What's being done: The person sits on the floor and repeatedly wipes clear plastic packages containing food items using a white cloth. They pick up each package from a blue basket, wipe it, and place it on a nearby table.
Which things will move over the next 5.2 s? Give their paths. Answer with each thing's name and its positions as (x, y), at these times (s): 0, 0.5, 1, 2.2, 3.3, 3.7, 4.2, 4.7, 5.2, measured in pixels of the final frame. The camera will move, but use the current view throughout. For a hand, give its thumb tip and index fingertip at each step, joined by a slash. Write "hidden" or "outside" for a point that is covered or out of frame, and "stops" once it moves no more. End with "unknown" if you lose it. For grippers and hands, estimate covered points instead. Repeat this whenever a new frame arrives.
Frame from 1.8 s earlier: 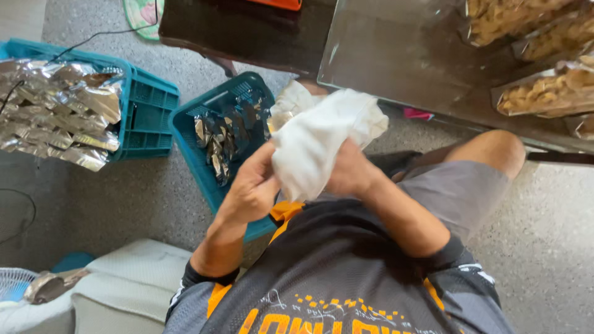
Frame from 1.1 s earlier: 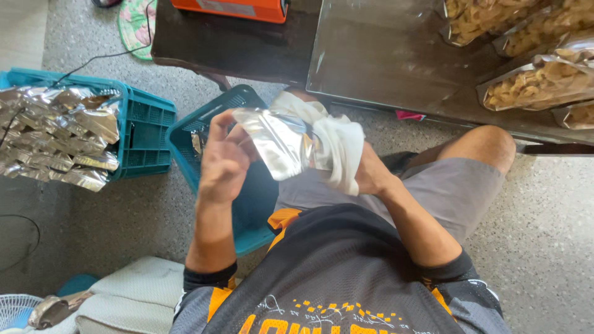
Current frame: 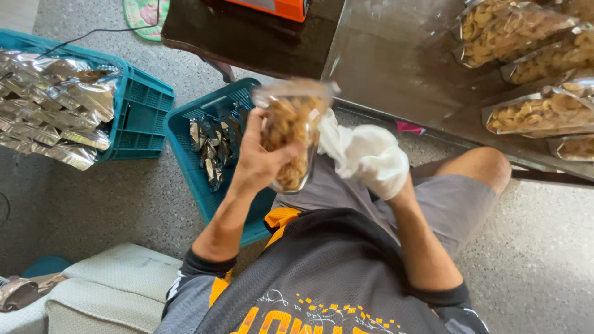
white cloth: (367, 156) (353, 137) (344, 150) (330, 138) (409, 191) (405, 185) (324, 175) (291, 168) (267, 142)
clear and foil snack pouch: (291, 132) (323, 160) (320, 167) (326, 166) (479, 76) (486, 59) stops
clear and foil snack pouch: hidden hidden hidden hidden hidden hidden hidden (248, 125) (210, 151)
left hand: (301, 143)/(284, 114) (329, 167)/(314, 131) (325, 143)/(324, 133) (342, 167)/(334, 168) (460, 95)/(458, 57) (406, 126)/(402, 122) (266, 149)/(273, 158) (256, 129)/(254, 133) (219, 176)/(219, 176)
right hand: (350, 157)/(350, 139) (357, 160)/(356, 150) (349, 186)/(351, 156) (348, 172)/(356, 168) (411, 236)/(405, 192) (386, 214)/(385, 176) (304, 213)/(297, 179) (280, 194)/(267, 158) (229, 161)/(219, 141)

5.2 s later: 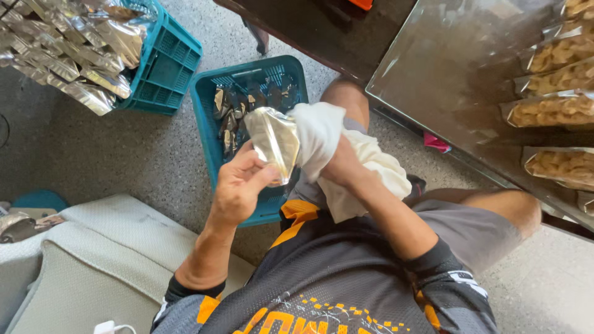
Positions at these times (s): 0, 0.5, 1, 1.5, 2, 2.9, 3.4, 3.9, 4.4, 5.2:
white cloth: (334, 148) (341, 160) (363, 171) (367, 178) (370, 180) (405, 195) (406, 199) (406, 201) (380, 171) (399, 205)
clear and foil snack pouch: (274, 144) (290, 150) (301, 134) (290, 128) (302, 134) (359, 183) (356, 186) (373, 192) (350, 188) (470, 136)
left hand: (276, 172)/(276, 172) (297, 184)/(300, 179) (276, 165)/(285, 144) (270, 123)/(310, 114) (328, 149)/(319, 113) (392, 193)/(380, 159) (389, 175)/(386, 176) (399, 196)/(391, 192) (403, 191)/(400, 187) (489, 155)/(498, 115)
right hand: (288, 159)/(284, 135) (303, 177)/(301, 131) (330, 181)/(330, 142) (355, 175)/(346, 150) (355, 200)/(356, 174) (399, 196)/(401, 185) (394, 214)/(400, 193) (405, 206)/(404, 197) (407, 194)/(403, 192) (422, 237)/(418, 213)

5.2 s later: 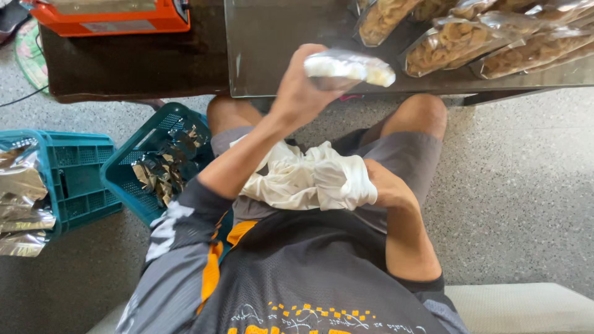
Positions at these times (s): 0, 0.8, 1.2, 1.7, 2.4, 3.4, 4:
white cloth: (311, 178) (279, 164) (241, 183) (238, 186) (236, 180) (269, 181) (268, 170)
clear and foil snack pouch: (348, 70) (408, 30) stops
clear and foil snack pouch: hidden hidden (138, 184) (145, 178) (156, 227) (178, 197) (229, 205)
left hand: (344, 88)/(322, 51) (303, 148)/(311, 136) (165, 174)/(161, 180) (172, 177)/(167, 182) (204, 231)/(203, 219) (152, 189)/(192, 152) (263, 202)/(233, 173)
right hand: (345, 194)/(334, 173) (299, 158)/(294, 139) (256, 209)/(239, 177) (267, 222)/(244, 190) (216, 217)/(191, 188) (264, 220)/(251, 174) (270, 182)/(264, 168)

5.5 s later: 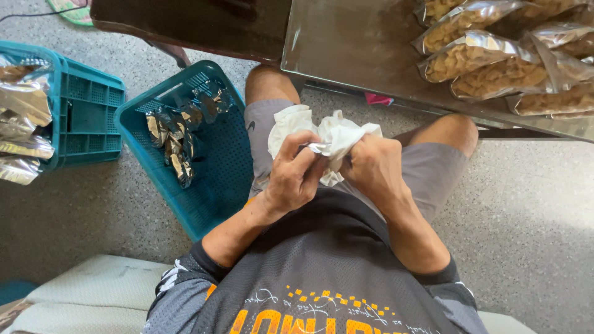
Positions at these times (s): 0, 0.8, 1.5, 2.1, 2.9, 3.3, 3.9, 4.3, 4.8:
white cloth: (332, 137) (381, 166) (397, 170) (368, 170) (312, 155) (284, 149) (331, 133) (331, 165) (325, 145)
clear and foil snack pouch: (317, 158) (351, 108) (478, 86) stops
clear and foil snack pouch: hidden hidden hidden (180, 165) (173, 175) (237, 192) (294, 186) (264, 162) (308, 192)
left hand: (324, 162)/(322, 154) (336, 129)/(336, 86) (454, 99)/(453, 64) (297, 105)/(287, 109) (180, 166)/(172, 174) (253, 195)/(255, 169) (261, 207)/(264, 200) (255, 179)/(252, 117) (312, 202)/(307, 156)
right hand: (338, 157)/(344, 152) (400, 187)/(396, 176) (413, 196)/(420, 162) (397, 205)/(390, 158) (322, 192)/(314, 151) (271, 185)/(250, 158) (305, 172)/(304, 139) (312, 203)/(297, 190) (325, 172)/(322, 156)

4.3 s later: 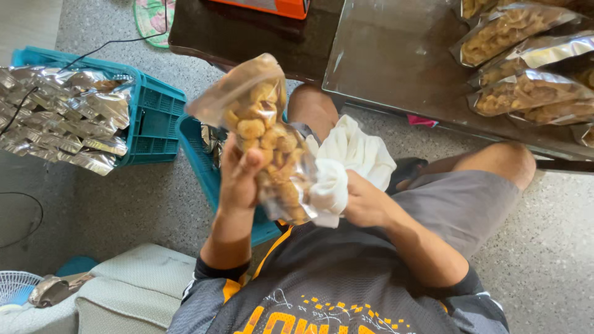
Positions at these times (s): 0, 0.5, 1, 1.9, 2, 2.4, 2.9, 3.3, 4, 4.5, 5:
white cloth: (343, 167) (337, 146) (372, 149) (356, 159) (357, 159) (360, 142) (368, 149) (374, 152) (426, 143) (420, 126) (330, 149)
clear and foil snack pouch: (260, 139) (308, 180) (326, 166) (320, 168) (320, 168) (332, 163) (340, 161) (341, 161) (405, 25) outside hidden
left hand: (264, 164)/(270, 115) (321, 198)/(319, 155) (334, 169)/(334, 137) (335, 155)/(335, 145) (340, 160)/(338, 154) (351, 168)/(349, 162) (350, 167)/(345, 163) (327, 188)/(322, 157) unknown
right hand: (322, 200)/(310, 188) (336, 171)/(332, 155) (369, 153)/(359, 146) (350, 188)/(350, 164) (359, 186)/(359, 166) (365, 170)/(371, 164) (363, 174)/(365, 163) (369, 178)/(368, 166) (427, 157)/(423, 135) (411, 137)/(410, 109) (335, 140)/(332, 109)

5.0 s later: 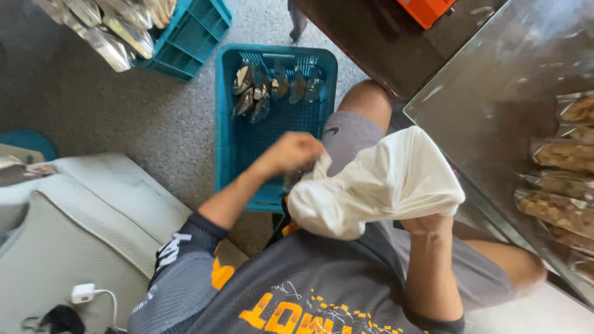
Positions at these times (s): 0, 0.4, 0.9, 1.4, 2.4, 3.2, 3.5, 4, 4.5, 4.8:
white cloth: (381, 184) (352, 187) (374, 168) (421, 173) (414, 194) (400, 181) (426, 195) (407, 168) (410, 186) (400, 179)
clear and foil snack pouch: hidden (295, 82) (355, 132) (392, 175) (390, 187) (363, 153) (380, 178) (384, 198) (384, 204) (390, 203)
left hand: (316, 145)/(318, 149) (306, 86)/(294, 95) (334, 167)/(345, 162) (365, 232)/(380, 223) (374, 225)/(383, 225) (355, 138)/(358, 118) (384, 195)/(381, 157) (397, 197)/(387, 182) (393, 192)/(391, 194) (404, 204)/(395, 202)
right hand: (407, 191)/(409, 152) (365, 219)/(374, 170) (355, 184)/(373, 150) (385, 200)/(398, 169) (371, 218)/(391, 182) (363, 213)/(374, 191) (404, 210)/(423, 192) (414, 214)/(412, 203) (402, 237)/(410, 218) (400, 232)/(409, 215)

